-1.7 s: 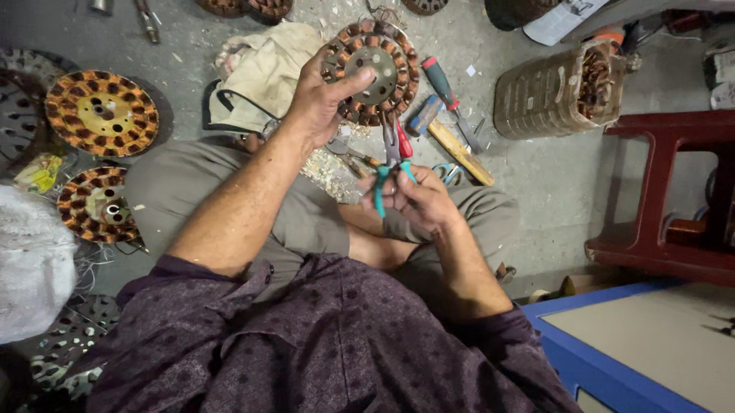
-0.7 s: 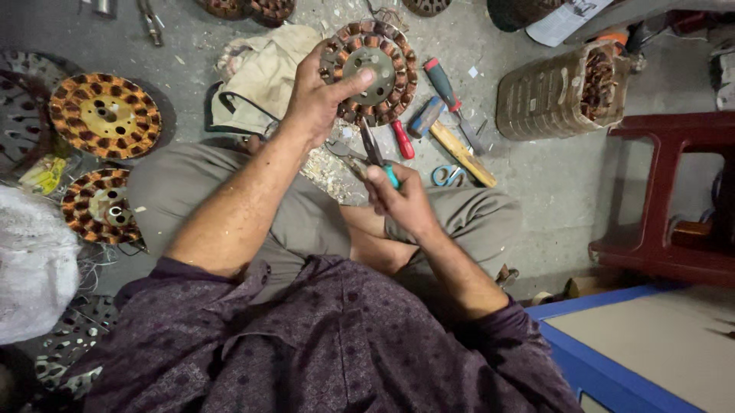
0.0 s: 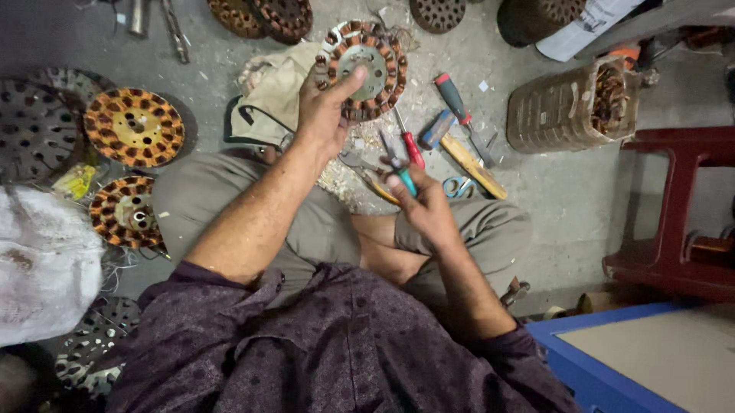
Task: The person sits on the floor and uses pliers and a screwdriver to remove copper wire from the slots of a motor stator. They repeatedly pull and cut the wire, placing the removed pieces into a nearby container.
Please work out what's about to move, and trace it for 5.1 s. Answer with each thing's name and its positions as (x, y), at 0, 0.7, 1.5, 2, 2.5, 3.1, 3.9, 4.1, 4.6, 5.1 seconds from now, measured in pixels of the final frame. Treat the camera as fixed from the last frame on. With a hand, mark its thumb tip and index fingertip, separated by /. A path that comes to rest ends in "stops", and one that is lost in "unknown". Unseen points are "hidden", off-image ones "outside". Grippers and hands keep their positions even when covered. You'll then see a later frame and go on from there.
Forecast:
round motor stator with copper windings: (362, 71) (380, 92) (377, 80) (377, 74) (362, 66) (378, 80) (375, 76) (375, 76) (381, 87) (375, 73)
teal-handled needle-nose pliers: (397, 169) (405, 184) (389, 173) (377, 163) (411, 161) (413, 164) (394, 179) (392, 177) (391, 176) (367, 163)
left hand: (360, 74)/(348, 55) (376, 92)/(374, 68) (374, 85)/(368, 60) (362, 73)/(367, 59) (362, 70)/(347, 45) (378, 85)/(367, 50) (371, 81)/(365, 57) (371, 81)/(368, 57) (380, 95)/(373, 60) (366, 78)/(365, 60)
right hand: (388, 181)/(383, 169) (414, 174)/(409, 207) (408, 168)/(389, 196) (375, 168)/(365, 187) (402, 175)/(395, 162) (403, 167)/(403, 184) (412, 184)/(384, 201) (409, 181)/(380, 197) (386, 182)/(383, 202) (363, 174)/(348, 182)

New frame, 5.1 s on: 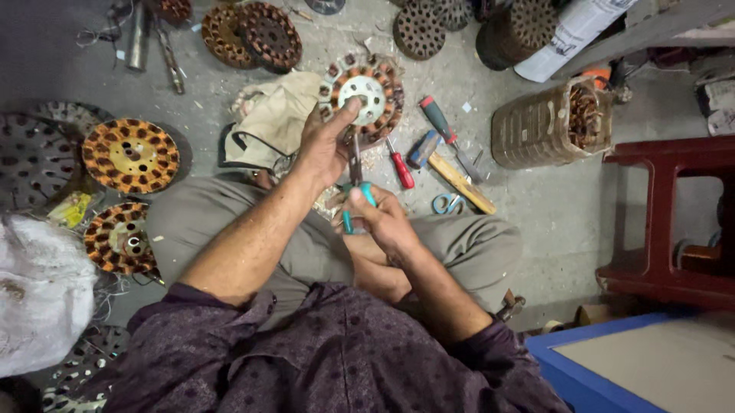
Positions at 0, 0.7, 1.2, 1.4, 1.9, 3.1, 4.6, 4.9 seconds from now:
teal-handled needle-nose pliers: (357, 184) (399, 180) (390, 192) (390, 197) (379, 195) (401, 185) (383, 196) (382, 192)
left hand: (353, 105)/(352, 88) (350, 106)/(337, 86) (364, 114)/(360, 91) (364, 115)/(360, 93) (361, 113)/(358, 92) (355, 107)/(346, 91) (366, 118)/(359, 94) (366, 118)/(360, 93)
right hand: (354, 195)/(340, 203) (388, 191)/(385, 180) (390, 191)/(385, 223) (397, 193)/(386, 221) (395, 197)/(370, 215) (392, 199)/(387, 189) (403, 193)/(380, 218) (378, 200)/(376, 216)

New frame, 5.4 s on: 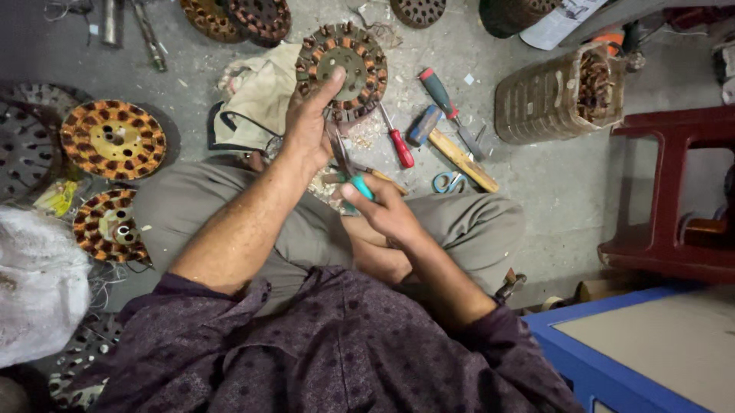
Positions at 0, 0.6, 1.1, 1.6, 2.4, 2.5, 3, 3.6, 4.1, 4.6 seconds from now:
round motor stator with copper windings: (342, 72) (350, 77) (360, 87) (370, 101) (361, 85) (361, 87) (352, 75) (351, 76) (370, 96) (368, 90)
teal-handled needle-nose pliers: (350, 174) (397, 159) (386, 176) (388, 182) (372, 176) (373, 175) (351, 171) (401, 160) (392, 186) (378, 180)
left hand: (341, 77)/(339, 64) (350, 85)/(336, 61) (357, 100)/(353, 73) (369, 107)/(364, 79) (359, 97)/(354, 72) (362, 99)/(355, 66) (347, 81)/(346, 61) (348, 86)/(338, 61) (361, 104)/(358, 69) (362, 99)/(358, 70)
right hand: (344, 190)/(334, 189) (387, 172)/(381, 163) (396, 172)/(386, 201) (399, 176)/(388, 209) (382, 173)/(365, 193) (368, 178)/(365, 198) (348, 185)/(335, 189) (391, 172)/(390, 161) (406, 183)/(397, 212) (397, 186)/(371, 201)

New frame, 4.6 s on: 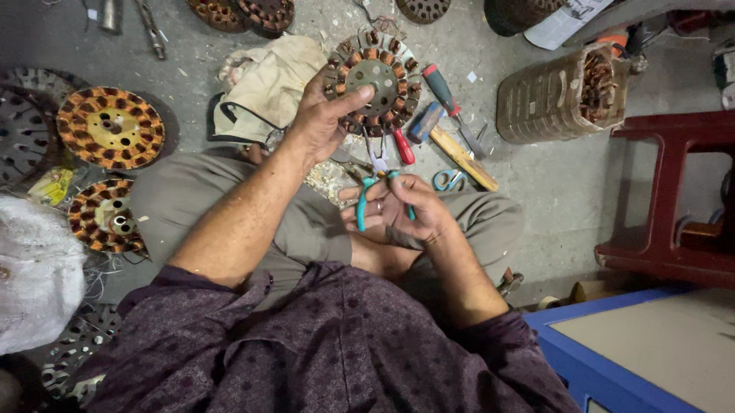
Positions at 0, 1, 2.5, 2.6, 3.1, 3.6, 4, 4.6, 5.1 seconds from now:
round motor stator with copper windings: (372, 84) (352, 73) (364, 68) (361, 70) (344, 69) (357, 77) (364, 85) (365, 91) (363, 94)
teal-handled needle-nose pliers: (380, 176) (371, 178) (422, 132) (420, 133) (412, 154) (407, 158) (403, 159) (394, 162) (406, 170)
left hand: (366, 92)/(362, 63) (350, 79)/(340, 56) (332, 63)/(357, 56) (328, 68)/(353, 58) (350, 81)/(338, 52) (358, 91)/(354, 61) (367, 94)/(357, 60) (370, 101)/(361, 67) (365, 106)/(349, 79)
right hand: (399, 182)/(372, 196) (381, 186)/(358, 197) (414, 150)/(426, 136) (414, 149)/(422, 136) (404, 166)/(404, 166) (397, 166)/(398, 183) (394, 169)/(398, 183) (381, 170)/(382, 189) (398, 180)/(409, 176)

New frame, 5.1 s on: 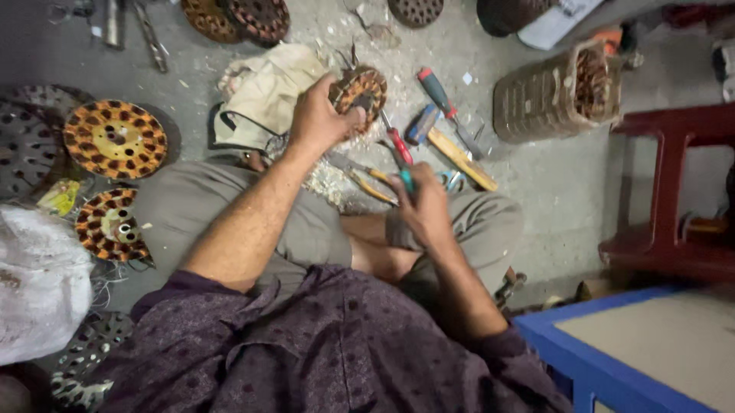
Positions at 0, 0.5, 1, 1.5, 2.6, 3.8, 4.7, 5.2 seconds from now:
round motor stator with copper windings: (358, 99) (351, 88) (346, 86) (345, 82) (356, 85) (361, 98) (344, 78) (345, 75)
teal-handled needle-nose pliers: (403, 172) (603, 119) (450, 149) (399, 156) (384, 162) (393, 169) (478, 154) (393, 147)
left hand: (360, 111)/(344, 85) (351, 90)/(351, 80) (349, 91)/(340, 79) (348, 94)/(332, 65) (355, 94)/(343, 67) (362, 108)/(344, 78) (349, 88)/(329, 67) (351, 87)/(335, 61)
right hand: (395, 182)/(406, 178) (600, 135)/(613, 130) (440, 160)/(440, 155) (391, 168)/(383, 163) (389, 170)/(379, 183) (384, 177)/(384, 184) (470, 151)/(465, 154) (385, 159)/(383, 162)

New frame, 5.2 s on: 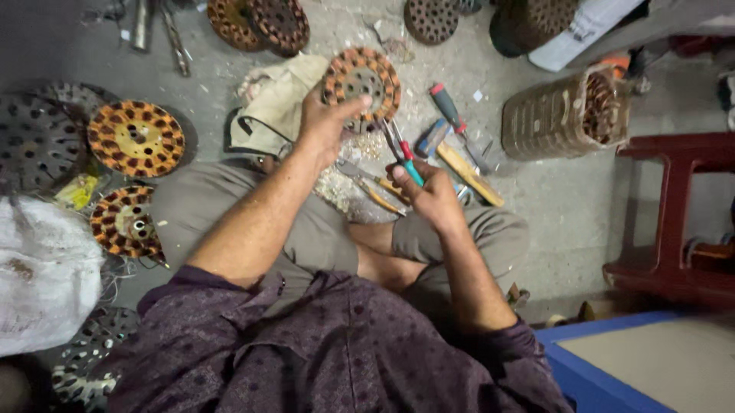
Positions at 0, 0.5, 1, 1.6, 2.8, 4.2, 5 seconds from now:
round motor stator with copper windings: (362, 89) (373, 97) (373, 103) (365, 97) (357, 88) (361, 88) (378, 105)
teal-handled needle-nose pliers: (404, 161) (396, 168) (389, 172) (449, 174) (403, 169) (409, 163) (399, 169)
left hand: (367, 101)/(352, 75) (374, 108)/(369, 86) (377, 113)/(365, 88) (371, 104)/(359, 80) (362, 98)/(355, 82) (366, 100)/(358, 82) (381, 114)/(376, 92)
right hand: (396, 173)/(393, 175) (403, 176)/(389, 190) (391, 177)/(385, 192) (441, 181)/(433, 187) (396, 179)/(389, 181) (400, 174)/(404, 182) (392, 175)/(388, 194)

